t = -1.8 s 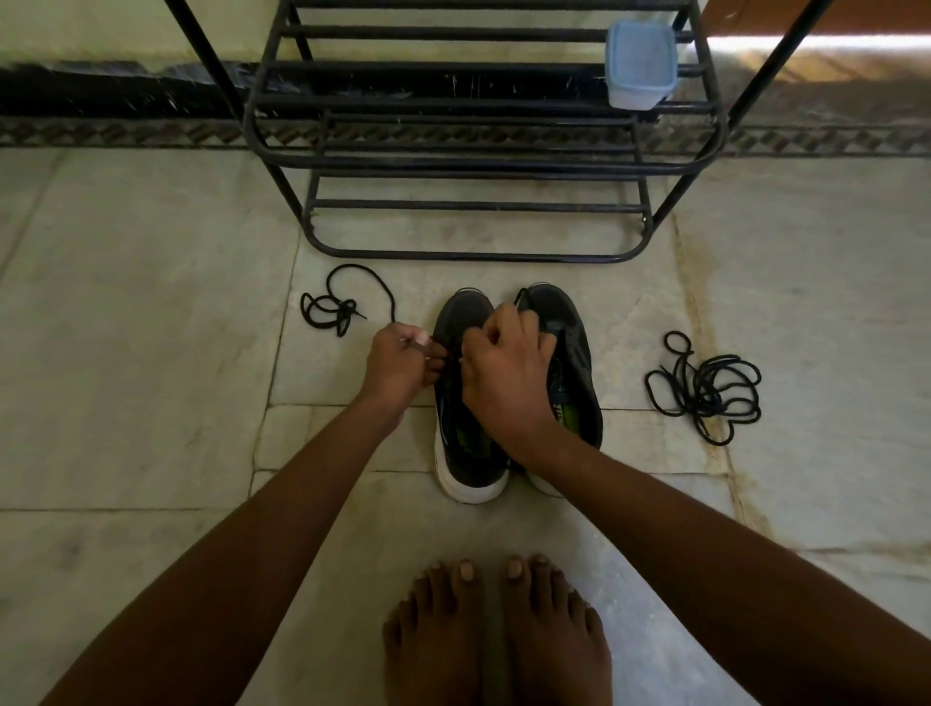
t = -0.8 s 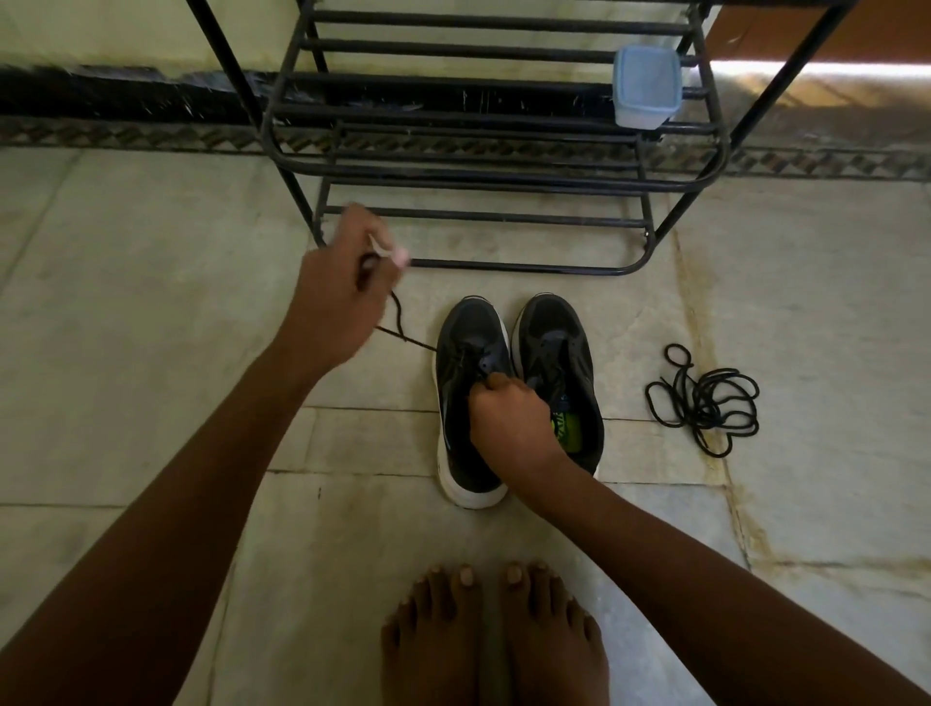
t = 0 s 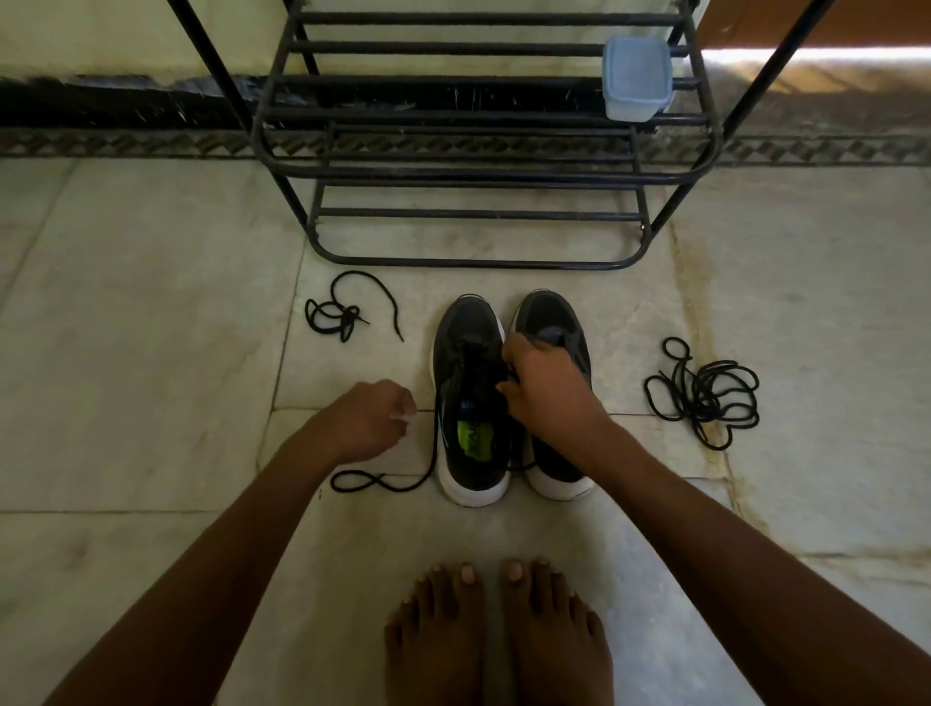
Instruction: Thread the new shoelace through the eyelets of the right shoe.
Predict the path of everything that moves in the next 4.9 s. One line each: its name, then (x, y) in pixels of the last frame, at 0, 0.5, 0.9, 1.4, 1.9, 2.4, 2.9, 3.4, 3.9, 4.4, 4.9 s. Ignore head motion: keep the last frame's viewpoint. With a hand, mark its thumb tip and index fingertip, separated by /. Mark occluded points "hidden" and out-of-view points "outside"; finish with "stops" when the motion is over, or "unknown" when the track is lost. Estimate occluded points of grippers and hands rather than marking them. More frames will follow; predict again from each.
black shoelace: (433, 437) (499, 349) (466, 295) (442, 331) (457, 319) (464, 351) (451, 357) (454, 355) (471, 361) (479, 359) (485, 358)
left hand: (407, 428)/(410, 414) (511, 380)/(525, 349) (417, 296)/(426, 289) (462, 308)/(462, 309) (432, 286)/(435, 285) (462, 366)/(456, 321) (440, 335)/(445, 339) (454, 335)/(454, 340) (469, 358)/(468, 353) (473, 359)/(472, 354) (480, 357)/(475, 352)
right hand: (506, 380)/(509, 358) (508, 328)/(514, 320) (536, 297)/(534, 329) (520, 330)/(538, 282) (521, 350)/(515, 364) (508, 355)/(498, 359) (501, 364)/(510, 363) (474, 398)/(479, 371) (496, 375)/(497, 381) (504, 364)/(496, 358) (501, 371)/(495, 356)

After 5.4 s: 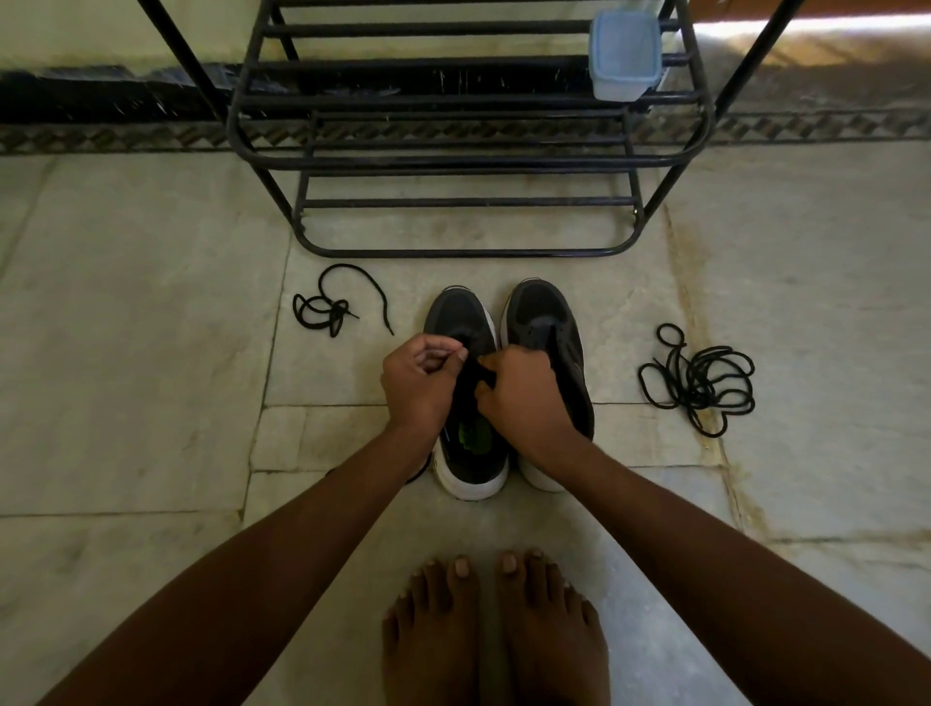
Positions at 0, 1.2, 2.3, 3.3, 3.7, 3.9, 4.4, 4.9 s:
black shoelace: (470, 361) (473, 365) (473, 352) (485, 350) (489, 321) (499, 317) (493, 332) (496, 335)
left hand: (461, 354)/(458, 348) (464, 354)/(459, 347) (462, 351)/(455, 343) (461, 369)/(439, 332) (452, 371)/(434, 359) (440, 372)/(434, 380) (393, 371)/(402, 382) (469, 386)/(455, 355)
right hand: (484, 378)/(485, 390) (484, 376)/(482, 391) (487, 350)/(480, 351) (502, 373)/(513, 338) (505, 290)/(509, 308) (526, 270)/(514, 286) (517, 271)/(505, 291) (497, 270)/(494, 297)

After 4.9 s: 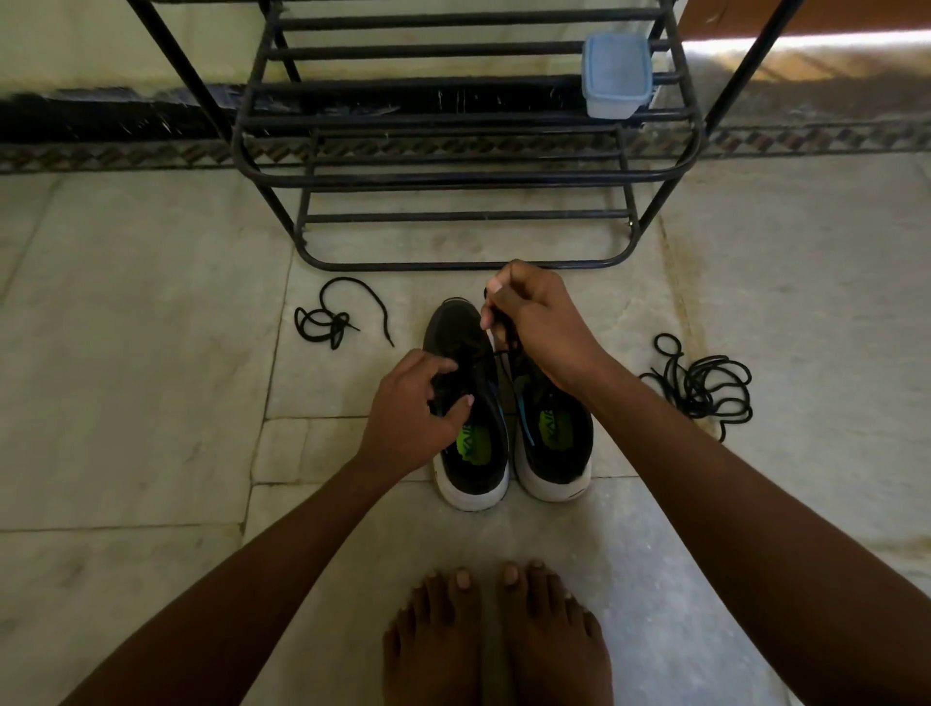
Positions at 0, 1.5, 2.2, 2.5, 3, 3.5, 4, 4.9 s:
black shoelace: (495, 346) (485, 366) (431, 345) (417, 347) (432, 312) (412, 346) (437, 358) (464, 357)
left hand: (469, 396)/(455, 366) (448, 387)/(446, 388) (417, 334)/(420, 330) (381, 327)/(386, 324) (362, 343)/(375, 345) (370, 372)/(384, 387) (436, 365)/(439, 363) (463, 367)/(460, 363)
right hand: (495, 283)/(493, 309) (496, 357)/(519, 373) (466, 335)/(455, 318) (480, 320)/(472, 296) (489, 289)/(496, 272) (486, 339)/(485, 323) (482, 382)/(484, 379) (495, 372)/(488, 372)

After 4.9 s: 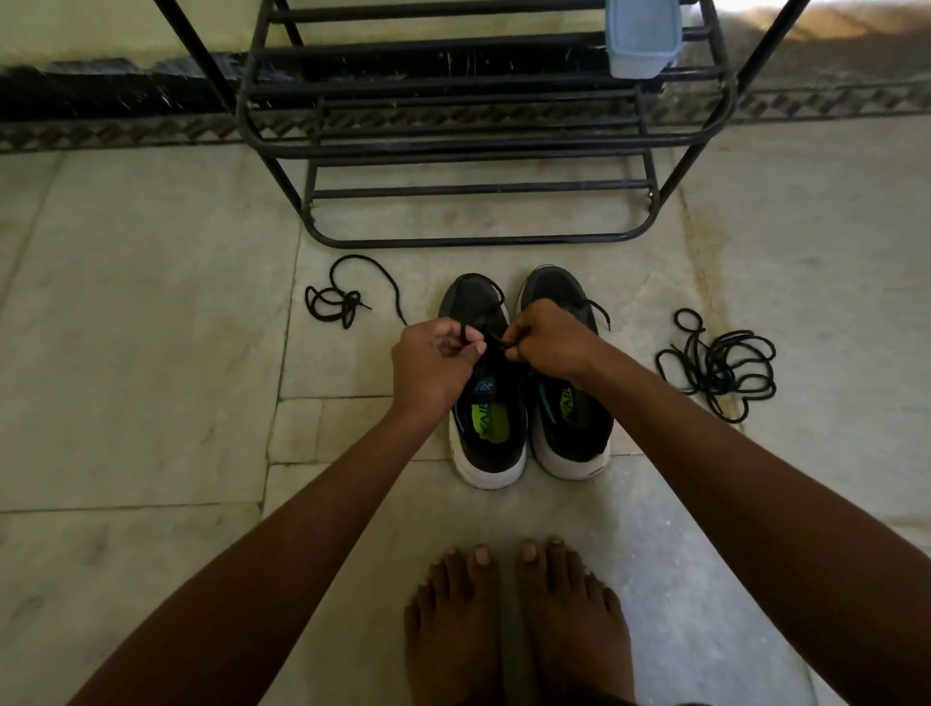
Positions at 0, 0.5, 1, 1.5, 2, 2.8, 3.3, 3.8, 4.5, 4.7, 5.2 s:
black shoelace: (480, 335) (487, 339) (484, 340) (509, 310) (503, 332) (514, 336) (519, 378) (513, 368) (516, 346) (514, 322) (502, 303)
left hand: (480, 345)/(477, 341) (488, 348)/(487, 345) (484, 348)/(478, 342) (492, 365)/(483, 337) (486, 366)/(469, 337) (487, 364)/(468, 341) (501, 384)/(510, 368) (538, 456)/(551, 451) (519, 458)/(537, 442) (480, 400)/(492, 386) (478, 307)/(483, 299)
right hand: (512, 350)/(505, 350) (509, 352)/(502, 351) (510, 342)/(503, 350) (539, 285)/(533, 287) (512, 315)/(524, 317) (525, 322)/(531, 316) (539, 382)/(541, 390) (522, 352)/(529, 332) (533, 331)/(516, 319) (533, 299)/(522, 305) (538, 303)/(525, 306)

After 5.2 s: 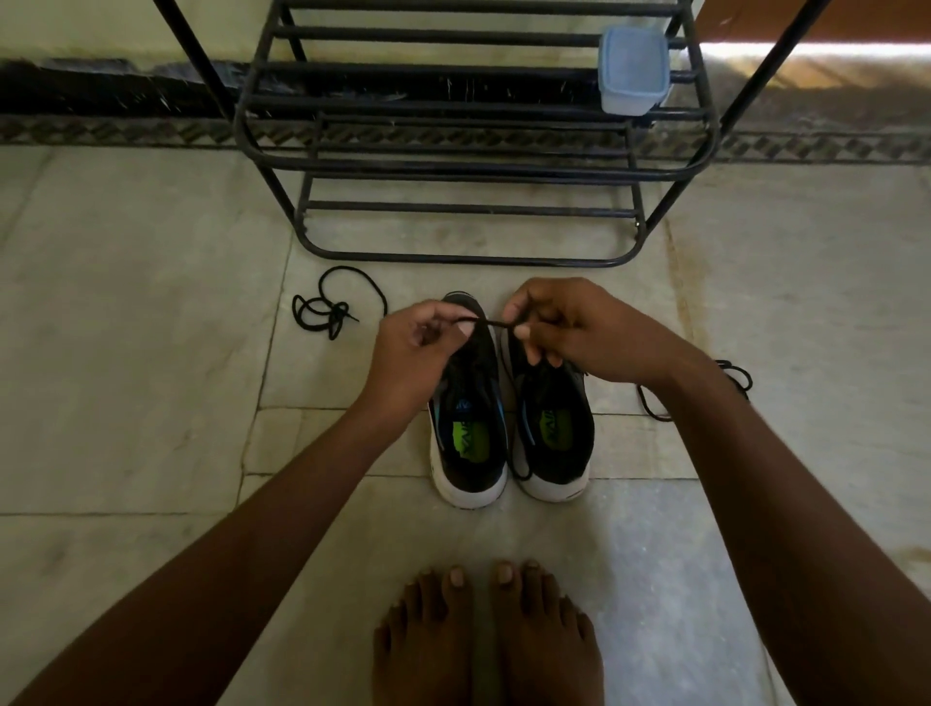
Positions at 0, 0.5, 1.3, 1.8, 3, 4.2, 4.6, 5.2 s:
black shoelace: (489, 323) (480, 325) (481, 360) (468, 354) (462, 359) stops
left hand: (465, 326)/(470, 318) (435, 301)/(436, 297) (448, 376)/(446, 369) (434, 380)/(446, 370) stops
right hand: (524, 325)/(510, 327) (525, 363)/(541, 388) (486, 369)/(480, 367) (477, 366)/(468, 353) (475, 364)/(468, 370) (467, 368)/(466, 367) (486, 355)/(478, 366) (479, 364)/(462, 366)

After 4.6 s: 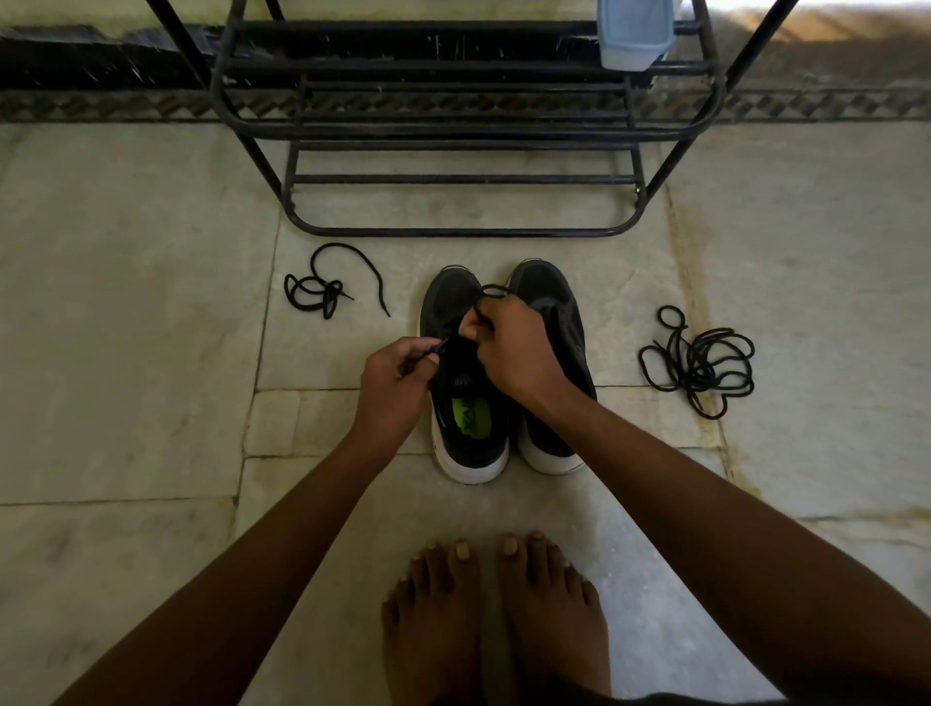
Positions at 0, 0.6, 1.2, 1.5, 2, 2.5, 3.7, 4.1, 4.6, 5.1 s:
black shoelace: (463, 329) (459, 335) (449, 340) (450, 341) (446, 341) (443, 344) (390, 345) (417, 364) (411, 353) (417, 325)
left hand: (430, 358)/(442, 342) (428, 357)/(440, 343) (429, 357)/(438, 343) (429, 356)/(437, 341) (420, 350)/(443, 341) (431, 347)/(440, 346) (349, 259)/(370, 303) (430, 381)/(403, 379) (425, 309)/(425, 340) (431, 291)/(437, 290)
right hand: (486, 329)/(477, 341) (478, 339)/(461, 341) (459, 341)/(456, 342) (456, 344)/(455, 345) (462, 352)/(462, 350) (461, 342)/(459, 327) (466, 365)/(475, 373) (467, 368)/(472, 371) (466, 386)/(497, 364) (455, 346)/(476, 311)

